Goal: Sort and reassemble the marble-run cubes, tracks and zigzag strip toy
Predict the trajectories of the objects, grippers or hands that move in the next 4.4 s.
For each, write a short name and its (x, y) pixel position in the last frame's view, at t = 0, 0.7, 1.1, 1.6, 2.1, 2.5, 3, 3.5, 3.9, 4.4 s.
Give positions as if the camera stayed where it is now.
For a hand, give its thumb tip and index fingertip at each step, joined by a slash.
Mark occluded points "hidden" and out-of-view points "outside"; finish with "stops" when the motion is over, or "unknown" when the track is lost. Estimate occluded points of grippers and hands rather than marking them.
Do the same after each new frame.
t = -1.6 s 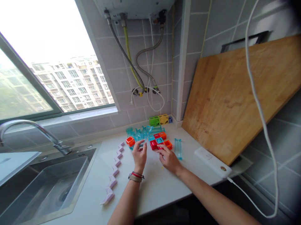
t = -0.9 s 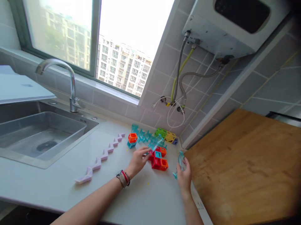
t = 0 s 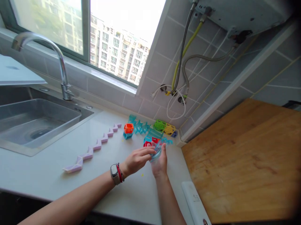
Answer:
translucent teal curved track: (159, 152) (149, 156) (147, 158) (147, 160) (145, 158) stops
translucent teal curved track: (160, 146) (150, 153) (148, 156) (148, 158) (146, 156) stops
left hand: (149, 156)/(154, 163) (149, 146)/(152, 148) (151, 148)/(151, 153) (151, 152)/(149, 157) (150, 147)/(147, 154) (149, 144)/(144, 153) (151, 148)/(151, 151) (144, 144)/(151, 144) (145, 143)/(150, 143) (144, 140)/(148, 141)
right hand: (164, 144)/(154, 142) (148, 148)/(149, 144) (152, 147)/(148, 146) (159, 147)/(145, 149) (153, 146)/(147, 144) (149, 146)/(150, 142) (148, 148)/(152, 141) (147, 149)/(144, 145) (146, 150)/(142, 147) (146, 148)/(144, 144)

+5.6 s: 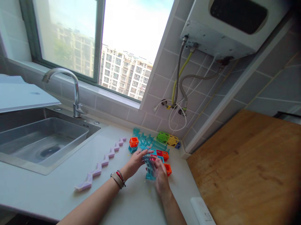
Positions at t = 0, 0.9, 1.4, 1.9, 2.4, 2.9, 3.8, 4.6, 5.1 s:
translucent teal curved track: (150, 167) (151, 165) (153, 162) (151, 162) (146, 162) (146, 162) (161, 161) (188, 168) (186, 169)
translucent teal curved track: (150, 165) (150, 163) (151, 160) (149, 159) (145, 159) (146, 160) (160, 159) (188, 166) (187, 167)
left hand: (148, 150)/(150, 148) (150, 153)/(151, 150) (148, 150)/(149, 148) (147, 150)/(148, 147) (143, 145)/(143, 148) (141, 144)/(141, 148) (138, 143)/(147, 146) (139, 144)/(148, 149) (140, 144)/(148, 149)
right hand: (157, 159)/(153, 157) (153, 161)/(150, 161) (151, 163)/(157, 154) (150, 164)/(155, 152) (144, 165)/(148, 156) (142, 169)/(146, 162) (155, 162)/(157, 156) (182, 166)/(185, 164) (177, 155)/(180, 149)

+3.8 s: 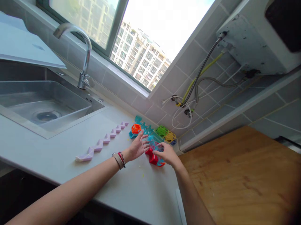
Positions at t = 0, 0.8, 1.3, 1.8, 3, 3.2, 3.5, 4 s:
translucent teal curved track: (158, 152) (178, 164) stops
translucent teal curved track: (158, 150) (178, 162) stops
orange cube: (161, 163) (161, 163) (161, 163) (161, 163) (151, 160) stops
orange cube: (162, 149) (162, 149) (162, 149) (162, 149) (161, 157) (159, 157) (162, 156) (162, 157)
red and blue cube block: (153, 154) (153, 154) (153, 154) (153, 154) (160, 150) stops
left hand: (143, 131)/(149, 136) (143, 132)/(150, 139) (144, 132)/(150, 139) (147, 137)/(150, 141) (152, 166)/(154, 163) (151, 165)/(152, 164) (151, 165)/(152, 163) (148, 167)/(158, 150)
right hand: (155, 152)/(156, 147) (174, 161)/(177, 160) (173, 150)/(176, 146) (154, 159)/(151, 157) (167, 156)/(165, 156) (159, 157)/(163, 153) (170, 157)/(165, 156) (164, 158)/(164, 154)

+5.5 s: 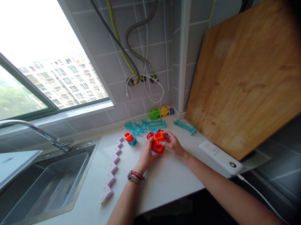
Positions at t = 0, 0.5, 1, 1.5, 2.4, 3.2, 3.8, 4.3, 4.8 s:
orange cube: (159, 148) (158, 149) (158, 149) (159, 148) (159, 148) (160, 148) (166, 137) (162, 146) (162, 148)
orange cube: (159, 137) (156, 145) (158, 144) (158, 143) (158, 144) (158, 143) (170, 130) (163, 137) (163, 137)
left hand: (160, 154)/(155, 137) (161, 154)/(154, 136) (161, 154)/(155, 136) (158, 154)/(154, 136) (158, 155)/(156, 137) (160, 155)/(157, 138) (159, 149)/(155, 137) (134, 141)/(122, 136) (133, 140)/(125, 137)
right hand: (160, 143)/(162, 135) (160, 143)/(158, 141) (163, 144)/(163, 143) (156, 152)/(157, 139) (157, 153)/(158, 143) (158, 153)/(158, 143) (167, 133)/(165, 132) (163, 138)/(158, 139) (162, 140)/(157, 142)

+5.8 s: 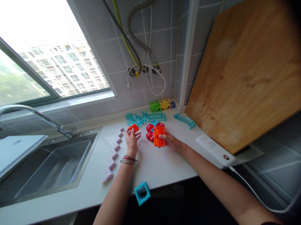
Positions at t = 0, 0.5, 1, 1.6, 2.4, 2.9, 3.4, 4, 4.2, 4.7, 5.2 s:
orange cube: (159, 141) (158, 141) (165, 129) (160, 132) (144, 126) (141, 126) (135, 127) (145, 131) (148, 131) (155, 136) (158, 138)
orange cube: (159, 131) (159, 132) (172, 123) (166, 127) (147, 118) (141, 117) (131, 119) (143, 122) (149, 123) (161, 132) (166, 136)
orange cube: (133, 129) (135, 130) (150, 139) (153, 137) (141, 134) (142, 134) (139, 133) (146, 139) (147, 138) (149, 140) (151, 140)
light blue cube: (142, 193) (142, 193) (142, 193) (142, 193) (142, 193) (153, 202) (164, 211) (165, 150) stops
left hand: (134, 130)/(132, 130) (134, 129)/(135, 129) (152, 137)/(153, 132) (154, 137)/(155, 132) (140, 131)/(144, 128) (139, 131)/(144, 128) (137, 131)/(141, 127) (148, 134)/(147, 131) (152, 137)/(149, 130) (156, 143)/(154, 132) (156, 144)/(157, 134)
right hand: (159, 138)/(154, 137) (159, 135)/(155, 135) (169, 126)/(165, 124) (162, 133)/(159, 128) (165, 133)/(168, 140) unknown

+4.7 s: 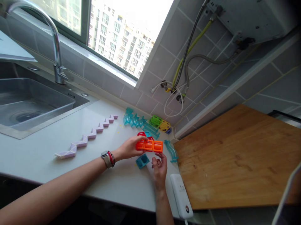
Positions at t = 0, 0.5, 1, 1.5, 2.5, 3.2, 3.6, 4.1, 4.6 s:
orange cube: (150, 146) (150, 150) (151, 152) (151, 144) (153, 111) (152, 114) (150, 116) stops
orange cube: (158, 147) (158, 154) (160, 154) (159, 150) (157, 108) (155, 111) (153, 113) stops
orange cube: (141, 145) (142, 147) (142, 149) (143, 139) (149, 114) (149, 117) stops
left hand: (143, 152)/(148, 141) (141, 153)/(150, 145) (146, 155)/(150, 144) (146, 144)/(146, 133) (138, 137)/(139, 141) (138, 137)/(139, 142) (139, 138)/(139, 142) (138, 136)/(137, 140) (138, 135)/(134, 138)
right hand: (154, 158)/(158, 153) (157, 159)/(163, 151) (162, 157)/(163, 153) (159, 153)/(160, 149) (153, 111)/(155, 106) (153, 113)/(153, 108) (151, 115)/(152, 111) (147, 129)/(146, 126) (158, 140)/(155, 139)

